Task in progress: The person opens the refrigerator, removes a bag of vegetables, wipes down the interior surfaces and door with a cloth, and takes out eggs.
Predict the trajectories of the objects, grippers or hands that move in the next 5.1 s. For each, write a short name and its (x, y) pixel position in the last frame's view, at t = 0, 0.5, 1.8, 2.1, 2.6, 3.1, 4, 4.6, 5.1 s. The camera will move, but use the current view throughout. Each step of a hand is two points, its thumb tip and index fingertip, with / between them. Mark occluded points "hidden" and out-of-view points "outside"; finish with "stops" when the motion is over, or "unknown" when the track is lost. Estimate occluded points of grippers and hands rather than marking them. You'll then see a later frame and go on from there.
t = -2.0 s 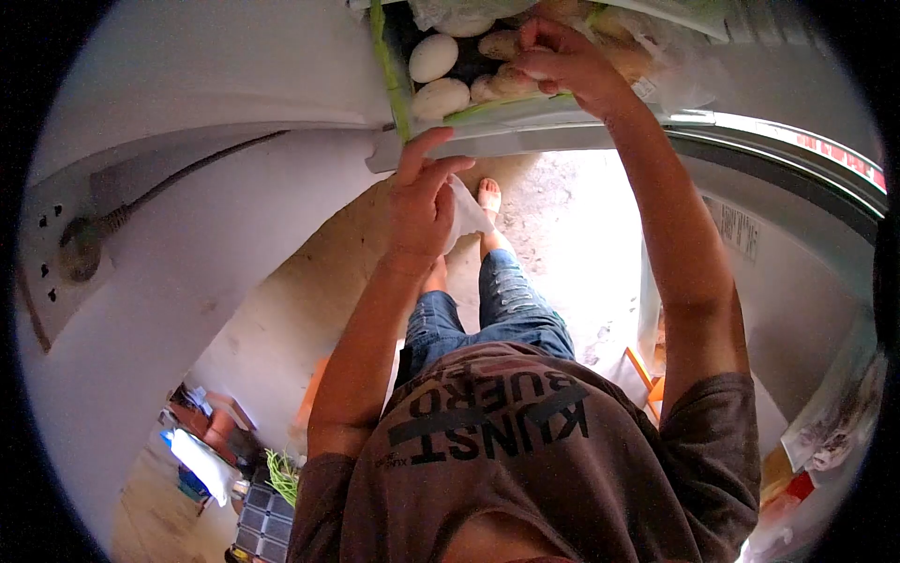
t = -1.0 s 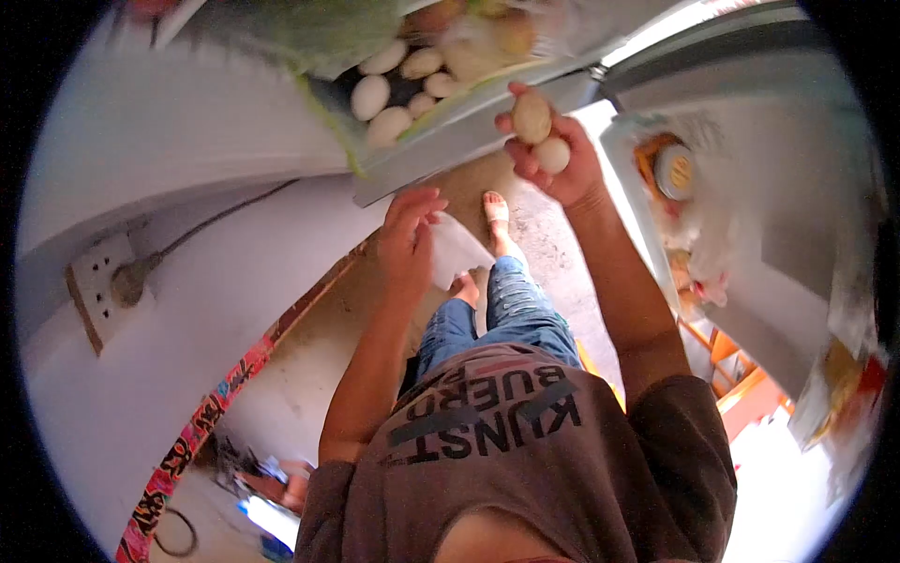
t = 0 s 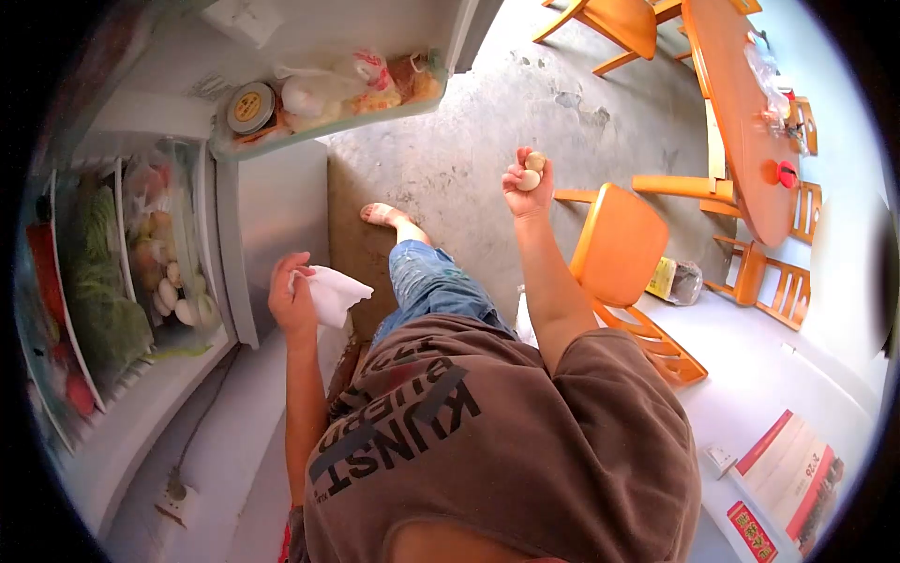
white wiping cloth: (335, 294) (326, 298) (246, 329) (239, 327) (241, 324) (231, 325) (225, 335) hidden hidden
tan speckled egg: (534, 162) (543, 166) hidden (189, 272) stops
small cream egg: (527, 180) (533, 185) hidden hidden (160, 279) (180, 293) stops
left hand: (298, 274)/(305, 255) (292, 276)/(297, 259) (233, 331)/(224, 322) (231, 330)/(219, 321) (236, 327)/(221, 317) (229, 326)/(211, 318) (217, 340)/(203, 329) (213, 330)/(196, 316) (231, 320)/(220, 314)
right hand: (550, 154)/(531, 146) (564, 166)/(539, 149) (174, 294)/(164, 279) (179, 288)/(169, 287) (153, 300)/(159, 293) (183, 289)/(173, 299) (158, 275)/(158, 273) (143, 254)/(124, 250) (152, 245)/(142, 252)

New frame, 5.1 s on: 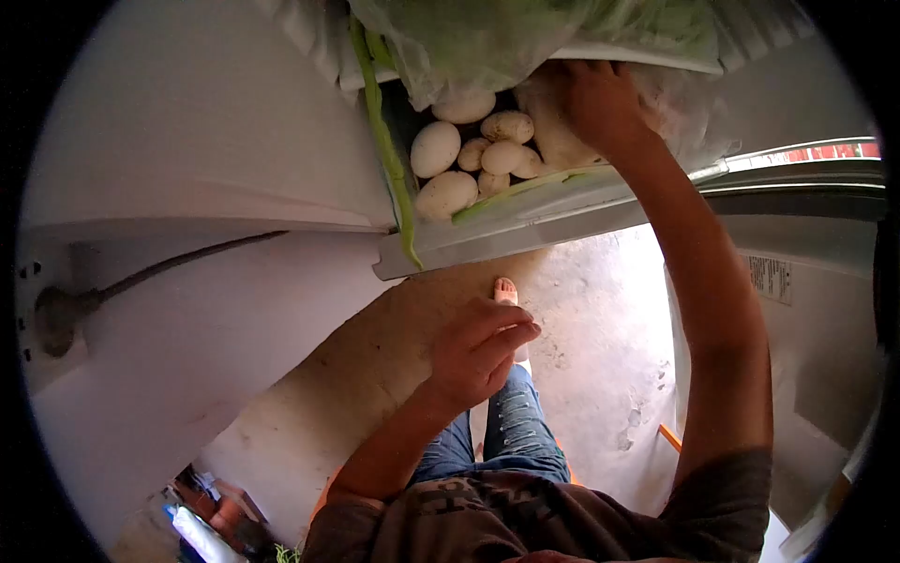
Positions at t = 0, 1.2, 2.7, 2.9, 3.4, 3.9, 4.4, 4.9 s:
white wiping cloth: hidden (677, 457) (777, 381) (758, 355) (750, 365) (743, 356) (738, 378) (646, 369)
left hand: (517, 335)/(535, 326) (683, 481)/(725, 458) unknown
right hand: (569, 86)/(552, 58) (694, 416)/(692, 382) (813, 364)/(790, 344) (794, 342)/(769, 326) (786, 343)/(782, 310) (777, 338)/(769, 311) (773, 360)/(762, 334) (686, 344)/(665, 333)

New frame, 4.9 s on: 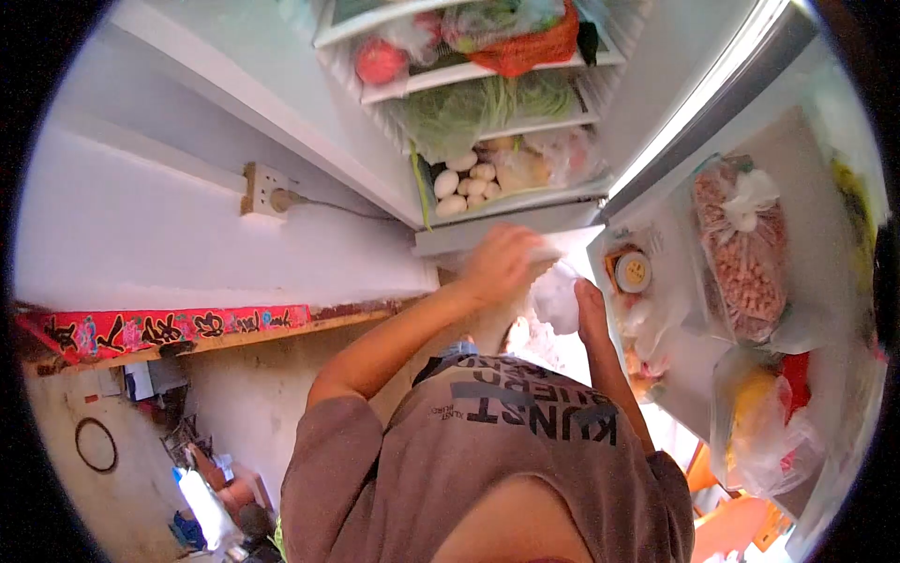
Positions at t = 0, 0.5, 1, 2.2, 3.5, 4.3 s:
white wiping cloth: (557, 297) (549, 241) (556, 209) (568, 182) (490, 182) (488, 229)
clear crisper drawer: (513, 176) (513, 176) (505, 173) (513, 157) (506, 151) (506, 151)
left hand: (526, 256)/(538, 241) (457, 233)/(462, 231) (449, 205)/(449, 197) (444, 201)/(427, 184) (431, 177)/(425, 167) (466, 249)/(475, 230)
right hand: (580, 280)/(569, 276) (564, 221)/(562, 214) (573, 181)/(565, 181) (569, 170)/(576, 169) (485, 205)/(481, 180) (495, 245)/(486, 229)

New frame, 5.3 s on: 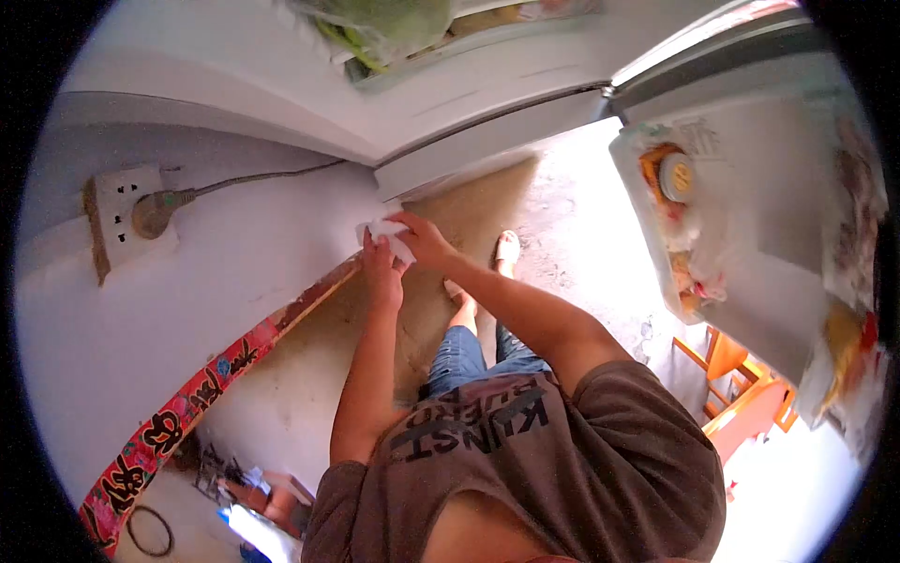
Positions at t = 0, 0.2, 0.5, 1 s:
white wiping cloth: (388, 238) (442, 265) (512, 307) (541, 362)
left hand: (384, 235)/(370, 224) (446, 264)/(434, 244) (505, 304)/(501, 285) (537, 351)/(543, 327)
right hand: (397, 236)/(390, 221) (457, 259)/(453, 253) (535, 304)/(535, 292) (663, 314)/(674, 301)

